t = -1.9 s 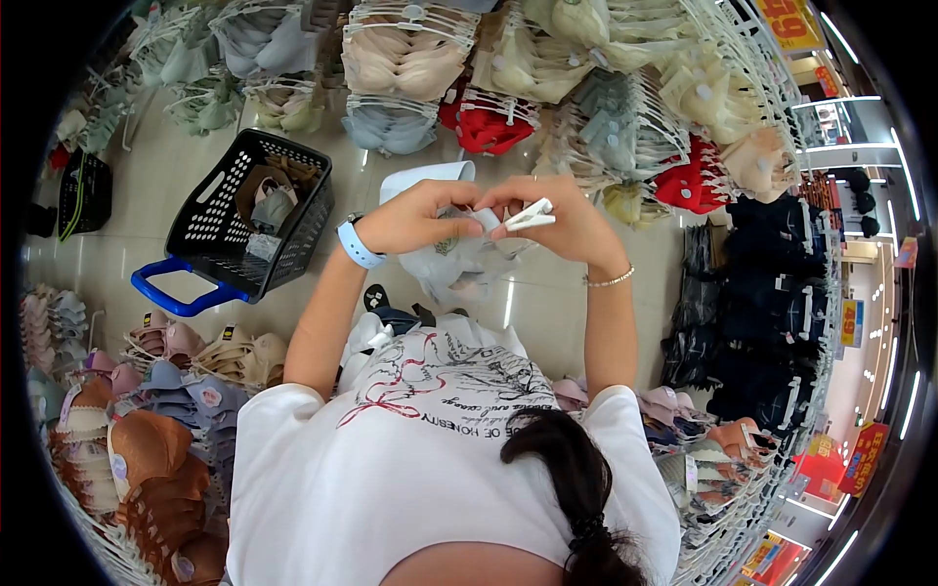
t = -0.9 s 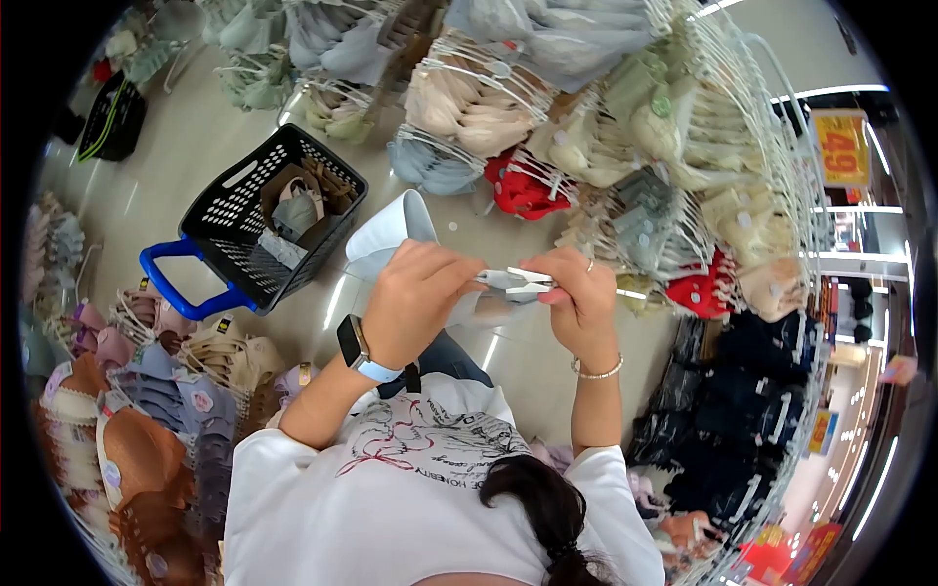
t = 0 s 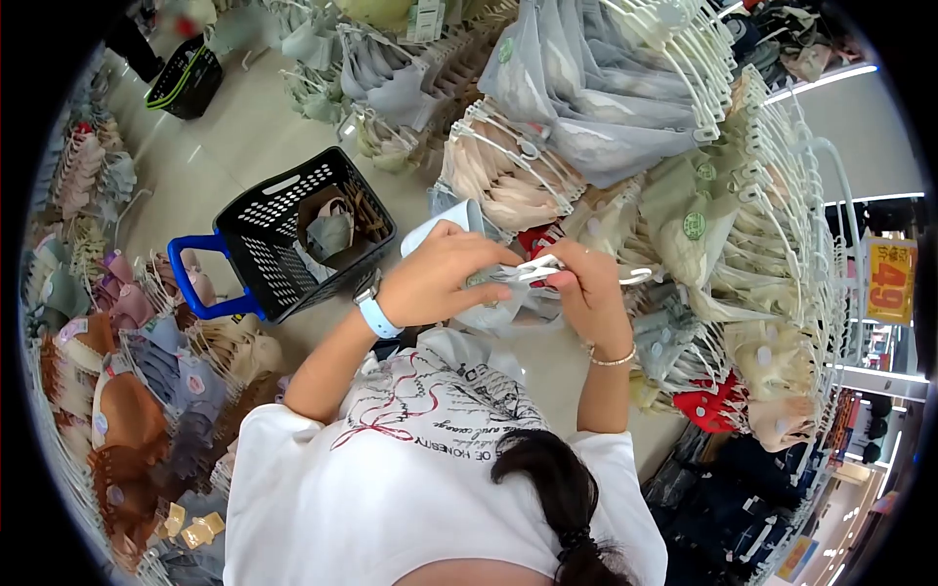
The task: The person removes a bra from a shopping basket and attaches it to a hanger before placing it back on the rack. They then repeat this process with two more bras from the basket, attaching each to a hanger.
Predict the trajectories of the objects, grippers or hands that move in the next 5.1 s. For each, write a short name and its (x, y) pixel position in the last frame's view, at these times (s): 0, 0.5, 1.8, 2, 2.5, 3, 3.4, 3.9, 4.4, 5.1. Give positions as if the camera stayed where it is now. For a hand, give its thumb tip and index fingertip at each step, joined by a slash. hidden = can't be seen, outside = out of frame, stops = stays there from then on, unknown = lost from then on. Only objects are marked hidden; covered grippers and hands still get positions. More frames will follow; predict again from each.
light blue lace bra: (454, 242) (437, 250) (466, 244) (459, 244) (400, 305) (419, 343) (430, 281) (451, 229) (449, 227) (447, 222)
white plastic clip hanger: (572, 274) (548, 272) (600, 204) (589, 211) (462, 266) (471, 254) (476, 248) (487, 209) (480, 209) (480, 203)
left hand: (501, 296)/(514, 267) (476, 276)/(478, 263) (451, 210)/(500, 221) (447, 220)/(496, 229) (381, 260)/(416, 258) (390, 327)/(411, 320) (393, 305)/(409, 304) (399, 331)/(410, 332) (401, 335)/(410, 339) (403, 340)/(410, 343)
right hand: (539, 276)/(541, 261) (513, 266)/(518, 251) (549, 121)/(548, 129) (541, 131)/(542, 146) (466, 261)/(464, 245) (437, 300)/(424, 314) (479, 243)/(481, 244) (490, 211)/(495, 211) (490, 209)/(499, 206) (485, 211)/(491, 211)

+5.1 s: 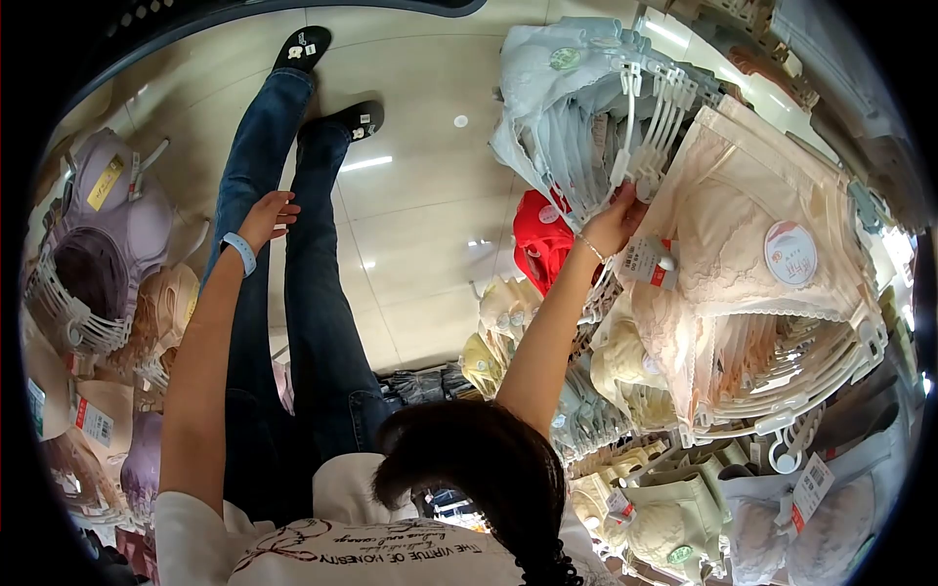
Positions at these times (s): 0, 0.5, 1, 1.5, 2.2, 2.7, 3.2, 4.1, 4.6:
light blue lace bra: (550, 85) (558, 78) (560, 64) stops
left hand: (283, 192)/(294, 196) (278, 190)/(288, 192) (244, 175)/(256, 168) (152, 12)/(177, 8) unknown
right hand: (627, 183)/(626, 184) (635, 182)/(636, 190) (609, 192)/(610, 206) unknown

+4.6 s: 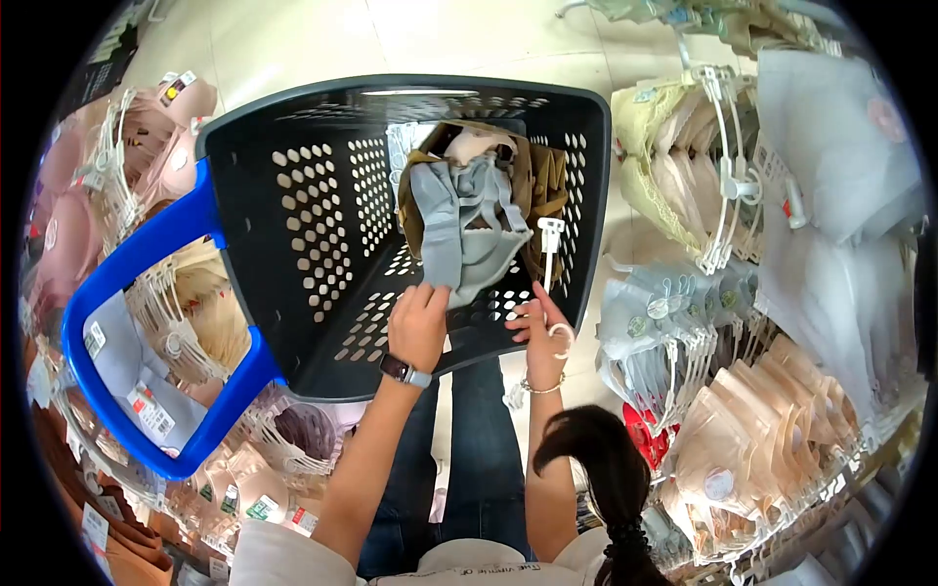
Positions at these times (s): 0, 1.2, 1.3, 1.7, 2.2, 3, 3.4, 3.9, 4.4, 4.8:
white plastic clip hanger: (542, 315) hidden hidden hidden outside outside outside outside stops
gray-green lace bra: (469, 227) outside outside outside outside outside outside outside outside outside
left hand: (433, 308)/(443, 289) outside outside outside outside outside outside outside outside outside

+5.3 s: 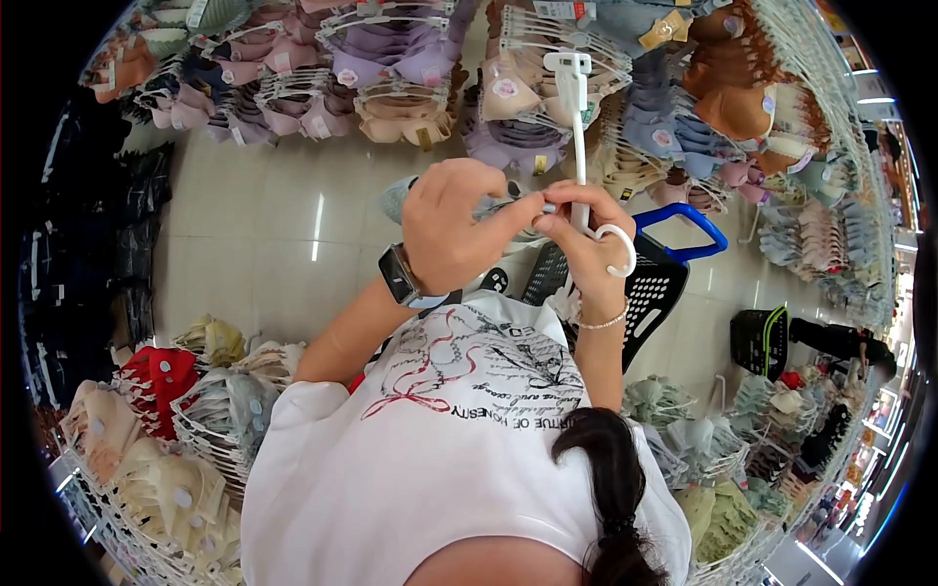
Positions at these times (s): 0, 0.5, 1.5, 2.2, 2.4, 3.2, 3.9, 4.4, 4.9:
white plastic clip hanger: (582, 208) (570, 204) (569, 194) (324, 117) (255, 153) (145, 94) (145, 92) (130, 112) (133, 110)
gray-green lace bra: (491, 217) (482, 232) (355, 181) (177, 231) (200, 206) (141, 103) (128, 111) (122, 123) (120, 121)
left hand: (513, 215)/(527, 199) (522, 209)/(533, 214) (298, 150)/(312, 149) (173, 202)/(190, 198) (175, 199)/(195, 193) (161, 102)/(159, 96) (139, 109)/(140, 100) (128, 130)/(129, 118) (130, 125)/(129, 110)
right hand: (535, 227)/(549, 195) (527, 224)/(535, 191) (573, 170)/(560, 167) (337, 118)/(350, 108) (268, 144)/(279, 133) (147, 84)/(146, 92) (146, 93)/(145, 86) (130, 112)/(132, 107) (133, 110)/(135, 104)

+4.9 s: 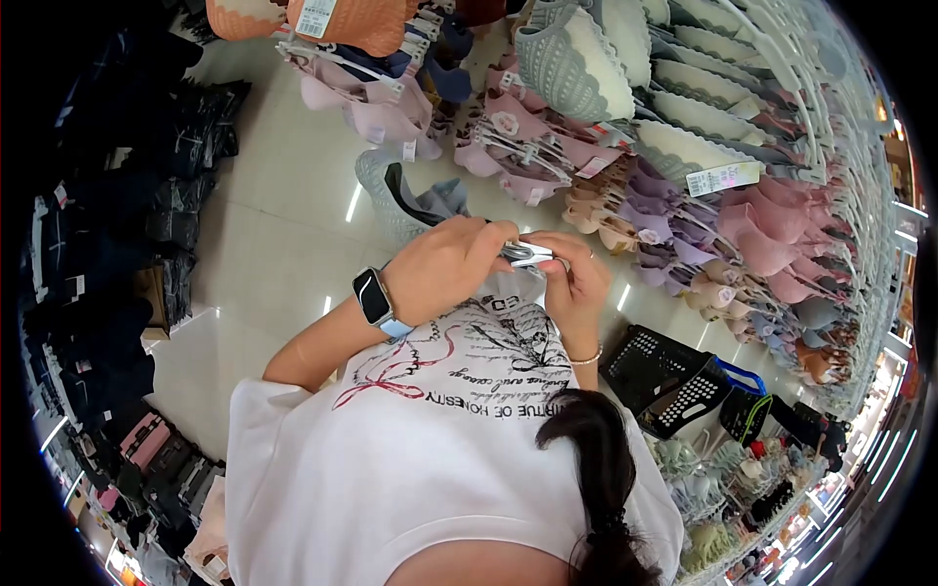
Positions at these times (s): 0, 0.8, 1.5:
white plastic clip hanger: (531, 255) (552, 208) (443, 130)
gray-green lace bra: (418, 202) (465, 214) (417, 192)
left hand: (501, 271)/(505, 234) (449, 179)/(454, 166) (280, 178)/(288, 157)
right hand: (531, 256)/(537, 242) (608, 285)/(624, 279) (560, 213)/(559, 176)

